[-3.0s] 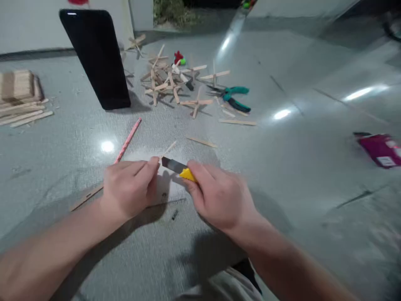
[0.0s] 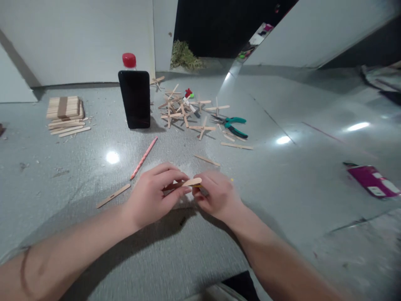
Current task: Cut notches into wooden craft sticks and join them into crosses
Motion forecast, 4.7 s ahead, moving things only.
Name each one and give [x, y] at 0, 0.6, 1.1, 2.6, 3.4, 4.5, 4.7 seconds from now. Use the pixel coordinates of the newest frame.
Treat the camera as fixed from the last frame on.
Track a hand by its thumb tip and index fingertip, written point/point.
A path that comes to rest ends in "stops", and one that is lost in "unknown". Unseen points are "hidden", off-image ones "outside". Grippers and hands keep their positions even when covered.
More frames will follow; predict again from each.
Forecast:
yellow and black utility knife: [199, 191] [197, 191] [209, 175] [220, 175] [198, 191] [189, 188] [187, 186]
wooden craft stick: [184, 184] [183, 181] [140, 143] [178, 171] [173, 185] stops
left hand: [187, 187]/[190, 184] [178, 182]/[179, 184] [144, 153]/[151, 152] [180, 179]/[181, 172] [176, 197]/[178, 176] [177, 198]/[181, 174] [178, 199]/[181, 175]
right hand: [199, 187]/[195, 191] [190, 184]/[193, 193] [204, 177]/[204, 183] [212, 177]/[216, 178] [195, 193]/[206, 202] [195, 193]/[198, 200] [196, 191]/[199, 197]

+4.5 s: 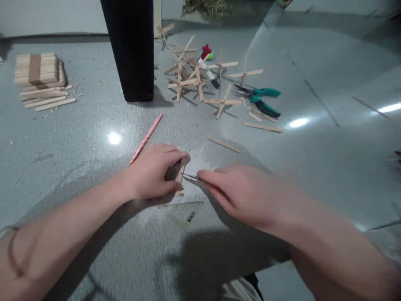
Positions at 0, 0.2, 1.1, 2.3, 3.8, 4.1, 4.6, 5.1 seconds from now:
yellow and black utility knife: [198, 178] [195, 176] [192, 179] [183, 184] [197, 184] [196, 183] [193, 182] [189, 186]
wooden craft stick: [181, 175] [180, 174] [180, 182] [179, 190] stops
left hand: [183, 190]/[188, 160] [184, 190]/[189, 162] [180, 183]/[185, 173] [170, 175]/[177, 188] [172, 181]/[177, 192] [175, 179]/[179, 191] [174, 177]/[180, 188] [172, 177]/[179, 189]
right hand: [205, 185]/[209, 193] [208, 183]/[212, 191] [215, 182]/[212, 192] [217, 198]/[208, 203] [209, 185]/[212, 184] [218, 180]/[210, 184] [215, 176]/[207, 180] [214, 183]/[203, 185]

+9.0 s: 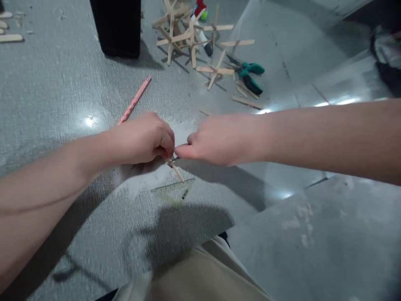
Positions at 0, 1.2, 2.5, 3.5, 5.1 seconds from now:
yellow and black utility knife: hidden [180, 158] [186, 158] [227, 138] hidden
wooden craft stick: [172, 164] [173, 164] [173, 166] [177, 155] [183, 150]
left hand: [166, 149]/[170, 162] [166, 152]/[170, 160] [160, 152]/[170, 163] [174, 146]/[173, 154] [177, 152]/[173, 156]

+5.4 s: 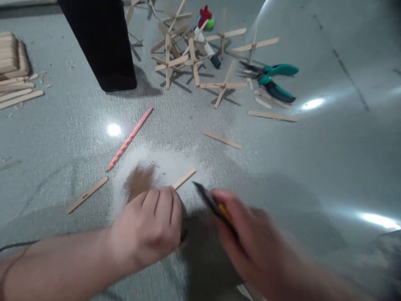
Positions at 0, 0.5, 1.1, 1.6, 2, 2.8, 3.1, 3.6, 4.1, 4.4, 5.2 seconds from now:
yellow and black utility knife: [221, 211] [194, 203] [194, 204] [192, 201] [190, 200] [191, 199] [188, 197] [187, 196] [190, 199] [194, 193] [186, 196]
left hand: [170, 200]/[174, 193] [169, 199]/[174, 187] [169, 196]/[175, 186] [171, 199]/[175, 188] [158, 201]/[160, 206] [157, 202]/[158, 209] [157, 201]/[159, 208] [157, 200]/[161, 208] [153, 197]/[160, 207] [150, 199]/[158, 205] [145, 197]/[152, 205]
right hand: [223, 210]/[207, 200] [202, 214]/[189, 214] [202, 214]/[189, 215] [206, 217]/[192, 215] [206, 217]/[191, 211] [208, 218]/[193, 211] [205, 214]/[192, 209] [205, 214]/[191, 210] [202, 209]/[193, 211] [198, 202]/[197, 209] [198, 211]/[186, 202]

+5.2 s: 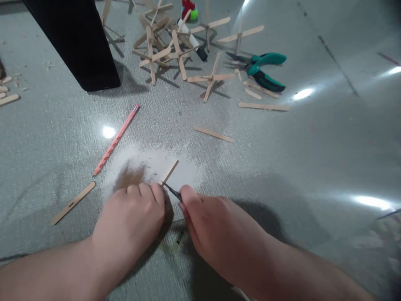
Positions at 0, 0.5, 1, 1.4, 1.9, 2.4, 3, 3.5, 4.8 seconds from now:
yellow and black utility knife: [179, 196] [176, 195] [174, 191] [172, 190] [171, 189] [170, 188] [168, 190] [175, 191] [174, 195]

